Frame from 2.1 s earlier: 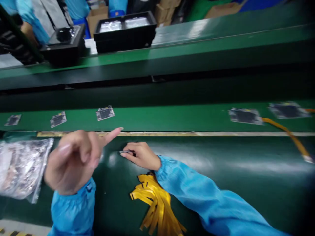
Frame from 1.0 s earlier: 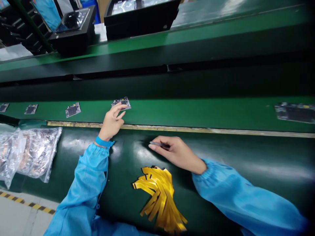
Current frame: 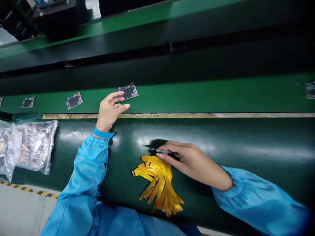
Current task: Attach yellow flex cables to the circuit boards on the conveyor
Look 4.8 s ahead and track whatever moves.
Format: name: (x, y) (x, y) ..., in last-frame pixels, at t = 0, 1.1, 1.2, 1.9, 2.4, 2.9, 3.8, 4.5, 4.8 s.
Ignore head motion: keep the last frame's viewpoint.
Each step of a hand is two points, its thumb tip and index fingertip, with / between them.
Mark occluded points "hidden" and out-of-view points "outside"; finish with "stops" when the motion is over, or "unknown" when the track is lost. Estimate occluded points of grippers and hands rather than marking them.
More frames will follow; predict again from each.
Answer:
metal tweezers: (167, 153) (153, 158) (156, 157) (161, 95) (158, 93) (157, 92) (162, 91) hidden hidden
yellow flex cable: hidden hidden hidden (168, 106) (165, 106) (167, 105) (176, 105) (188, 110) (195, 113)
dark circuit board: (128, 91) (139, 91) (140, 91) (137, 93) (142, 92) (149, 90) (152, 89) (159, 90) (162, 90)
left hand: (128, 106)/(124, 95) (130, 101)/(131, 97) (134, 98)/(136, 93) (133, 96)/(134, 95) (143, 97)/(141, 98) (139, 98)/(140, 100) (159, 111)/(157, 98) (170, 111)/(164, 97) (167, 107)/(166, 99)
right hand: (159, 153)/(156, 155) (147, 156)/(144, 160) (150, 154)/(145, 158) (148, 95)/(154, 103) (150, 96)/(151, 98) (151, 95)/(152, 98) (158, 93)/(157, 96) (163, 94)/(164, 96) (170, 91)/(172, 96)

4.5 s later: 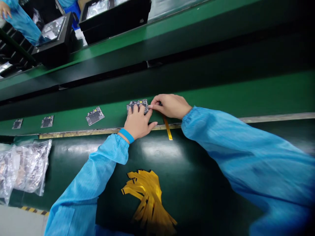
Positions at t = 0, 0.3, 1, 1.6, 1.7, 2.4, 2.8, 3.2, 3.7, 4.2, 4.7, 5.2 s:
metal tweezers: hidden hidden (139, 173) (142, 146) (139, 131) (132, 109) (133, 109) (136, 108) (138, 107) (142, 111) (146, 115) (150, 120)
yellow flex cable: (166, 123) (172, 126) (217, 115) stops
yellow flex cable: hidden hidden hidden (111, 165) (102, 153) (123, 127) (127, 125) (131, 125) (138, 124) (142, 124) (149, 128) (140, 130)
dark circuit board: (137, 107) (139, 107) (172, 115) stops
dark circuit board: (95, 116) (95, 116) (95, 116) (106, 117) (107, 116) (111, 115) (112, 115) (113, 115) (116, 115) (118, 114) (122, 115) (113, 125)
left hand: (156, 122)/(149, 109) (153, 119)/(152, 111) (118, 113)/(119, 112) (107, 120)/(114, 109) (109, 118)/(114, 109) (113, 114)/(116, 114) (115, 120)/(118, 118) (119, 122)/(120, 120) (127, 123)/(127, 117) (141, 126)/(136, 113) (145, 127)/(141, 115) (129, 125)/(129, 118)
right hand: (149, 106)/(151, 107) (153, 103)/(157, 107) (137, 175)/(139, 175) (131, 149)/(132, 151) (127, 135)/(132, 138) (125, 113)/(127, 115) (128, 113)/(129, 113) (131, 112)/(132, 113) (134, 111)/(135, 112) (136, 108)/(139, 111) (140, 110)/(143, 111) (141, 124)/(145, 121)

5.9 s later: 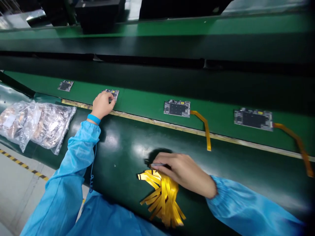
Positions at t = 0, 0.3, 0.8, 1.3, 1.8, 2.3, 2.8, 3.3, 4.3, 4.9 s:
metal tweezers: (160, 166) (166, 151) (145, 109) (137, 98) (140, 98) (143, 99) hidden hidden (164, 166) (153, 130)
yellow flex cable: hidden (145, 163) (141, 122) (133, 112) (138, 113) (143, 114) (149, 113) (153, 118) (151, 110) (151, 110)
dark circuit board: (112, 95) (115, 94) (118, 95) (118, 96) (121, 97) (125, 97) (130, 98) (135, 99) (141, 103) (158, 102)
dark circuit board: (65, 85) (65, 85) (65, 85) (65, 85) (65, 85) (65, 85) (65, 85) (65, 85) (65, 85) (91, 90)
left hand: (112, 100)/(113, 101) (118, 99)/(118, 100) (118, 99)/(119, 100) (120, 107)/(123, 105) (123, 109)/(126, 105) (133, 113)/(134, 105) (142, 116)/(140, 105) (146, 119)/(144, 106) (154, 118)/(153, 110) (99, 97)/(101, 97)
right hand: (152, 164)/(152, 169) (152, 152)/(156, 160) (134, 111)/(138, 117) (131, 101)/(132, 103) (135, 102)/(136, 104) (138, 102)/(138, 104) (141, 98)/(142, 102) (145, 103)/(147, 104) (153, 165)/(160, 172) (138, 133)/(142, 139)

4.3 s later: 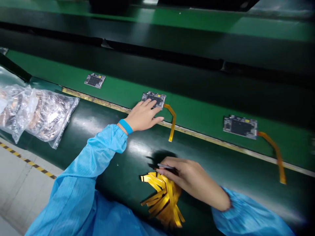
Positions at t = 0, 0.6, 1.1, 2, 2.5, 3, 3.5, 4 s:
metal tweezers: (167, 168) (162, 131) (135, 106) (127, 84) (129, 86) (132, 86) hidden hidden
yellow flex cable: hidden (157, 147) (137, 124) (124, 102) (127, 104) (130, 105) (135, 106) (138, 107)
dark circuit board: (154, 100) (177, 101) stops
dark circuit board: (95, 80) (101, 81) (108, 83) (111, 85) (114, 87) (117, 86) (120, 89) (124, 89)
left hand: (160, 117)/(160, 108) (103, 88)/(104, 89) (108, 89)/(108, 88) (109, 96)/(112, 94) (112, 96)/(115, 95) (122, 103)/(123, 94) (130, 106)/(129, 95) (132, 107)/(133, 96)
right hand: (156, 167)/(162, 174) (148, 134)/(148, 138) (124, 111)/(127, 115) (121, 90)/(122, 91) (123, 92)/(126, 94) (125, 92)/(128, 94) (130, 89)/(130, 90) (134, 94)/(134, 95)

